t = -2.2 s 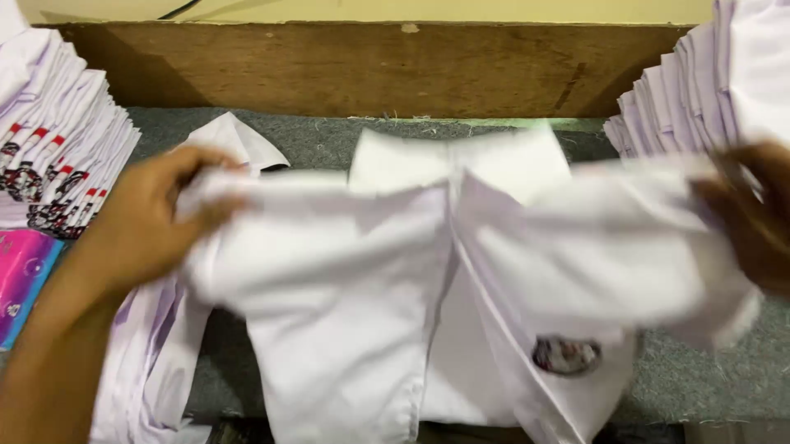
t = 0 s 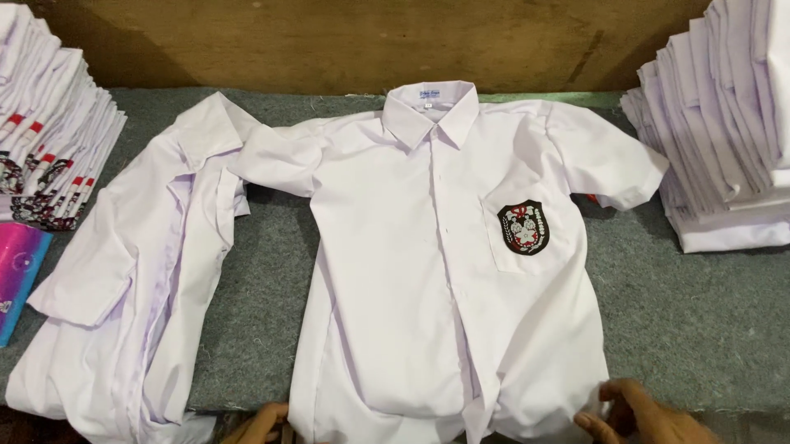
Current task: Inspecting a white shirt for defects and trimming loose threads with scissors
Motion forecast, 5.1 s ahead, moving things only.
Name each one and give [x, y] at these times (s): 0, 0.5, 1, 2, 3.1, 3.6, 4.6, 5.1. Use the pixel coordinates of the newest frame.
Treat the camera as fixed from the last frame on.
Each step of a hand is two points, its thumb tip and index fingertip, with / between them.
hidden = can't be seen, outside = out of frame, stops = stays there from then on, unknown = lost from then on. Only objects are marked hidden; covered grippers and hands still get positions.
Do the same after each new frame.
white short-sleeved shirt with a pocket badge: [449, 265] [439, 260] [446, 266] [447, 257] [438, 249] [439, 249] [439, 259] [430, 253]
left hand: [318, 442]/[299, 418] [304, 441]/[294, 427] [252, 438]/[260, 406] [237, 129]/[228, 111] [219, 125]/[180, 120] [218, 144]/[204, 114] [520, 420]/[544, 416] [479, 421]/[512, 425]

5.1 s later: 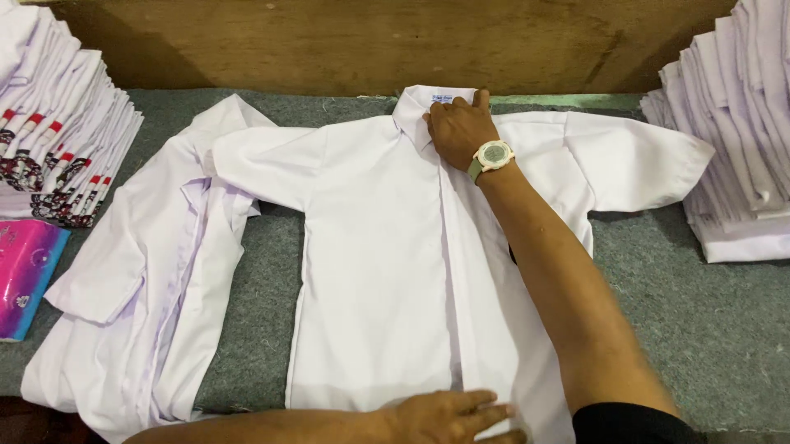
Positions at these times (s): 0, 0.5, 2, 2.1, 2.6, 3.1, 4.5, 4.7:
right hand: [428, 115]/[443, 122] [441, 106]/[448, 103] [445, 96]/[471, 96] [444, 101]/[468, 92] [470, 98]/[473, 90] [455, 87]/[460, 74] [412, 141]/[427, 127] [419, 121]/[423, 107]

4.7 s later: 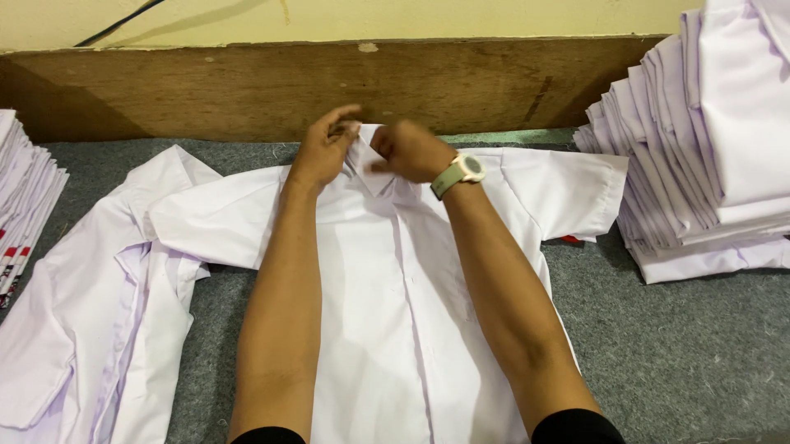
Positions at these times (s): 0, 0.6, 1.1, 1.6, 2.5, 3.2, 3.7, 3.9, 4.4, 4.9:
left hand: [359, 124]/[363, 111] [372, 123]/[372, 117] [367, 112]/[366, 118] [347, 112]/[352, 140] [346, 131]/[364, 127] [366, 148]/[368, 132] [364, 147]/[366, 134] [363, 139]/[366, 132] [355, 141]/[355, 136] [350, 135]/[356, 131]
right hand: [376, 167]/[378, 153] [414, 128]/[420, 137] [414, 108]/[424, 126] [426, 105]/[421, 135] [451, 95]/[421, 132] [440, 103]/[435, 149] [437, 105]/[440, 151] [442, 102]/[444, 148] [404, 134]/[402, 127] [404, 132]/[397, 124]

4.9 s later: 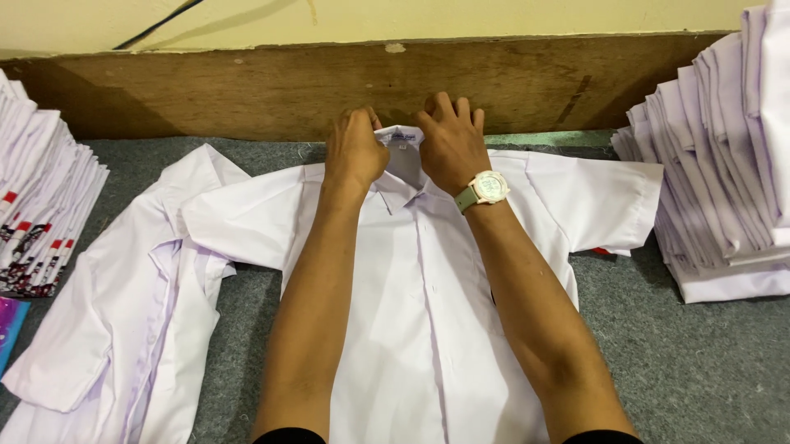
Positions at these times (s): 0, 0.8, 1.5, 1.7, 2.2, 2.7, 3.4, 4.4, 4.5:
left hand: [373, 140]/[379, 136] [332, 69]/outside [445, 130]/[505, 9] [405, 139]/[466, 34] [360, 40]/[365, 14] [388, 52]/[385, 70] [478, 111]/[472, 87] [417, 157]/[412, 111] [401, 118]/[422, 76]
right hand: [428, 138]/[421, 130] [332, 151]/[357, 34] [414, 101]/[388, 73] [409, 91]/[416, 134] [323, 150]/[360, 86] [397, 70]/[395, 106] [450, 38]/[435, 63] [414, 110]/[395, 110] [404, 81]/[407, 147]

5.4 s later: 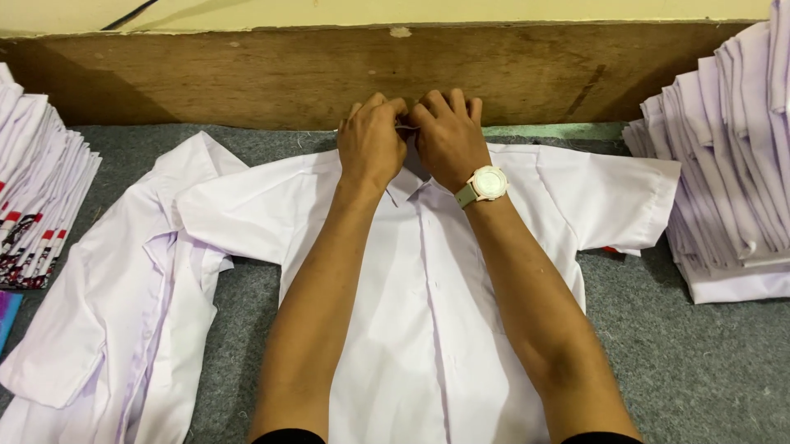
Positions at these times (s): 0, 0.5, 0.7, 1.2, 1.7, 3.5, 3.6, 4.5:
white short-sleeved shirt with a pocket badge: [432, 294] [430, 293] [430, 294] [431, 292] [435, 305] [429, 311] [429, 311] [430, 304]
left hand: [393, 135]/[407, 117] [396, 132]/[400, 129] [390, 132]/[393, 130] [382, 124]/[380, 113] [411, 118]/[412, 102] unknown
right hand: [421, 131]/[420, 123] [443, 136]/[453, 127] [450, 134]/[455, 126] [443, 121]/[453, 106] [426, 137]/[421, 134] [368, 217]/[377, 208] [375, 252]/[382, 240] [435, 257]/[438, 256]

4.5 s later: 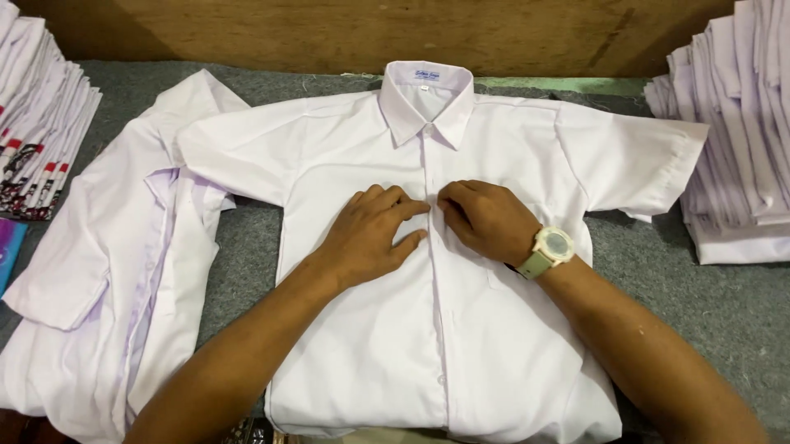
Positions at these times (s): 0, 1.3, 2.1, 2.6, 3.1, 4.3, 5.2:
left hand: [416, 235]/[424, 212] [431, 182]/[435, 168] [429, 179]/[432, 167] [432, 177]/[432, 163] [432, 178]/[433, 166] [429, 176]/[431, 174] [426, 168]/[429, 176]
right hand: [442, 205]/[445, 205] [446, 176]/[450, 189] [450, 166]/[448, 177] [446, 169]/[442, 174] [446, 173]/[441, 174] [448, 171]/[443, 172] [438, 181]/[444, 166]

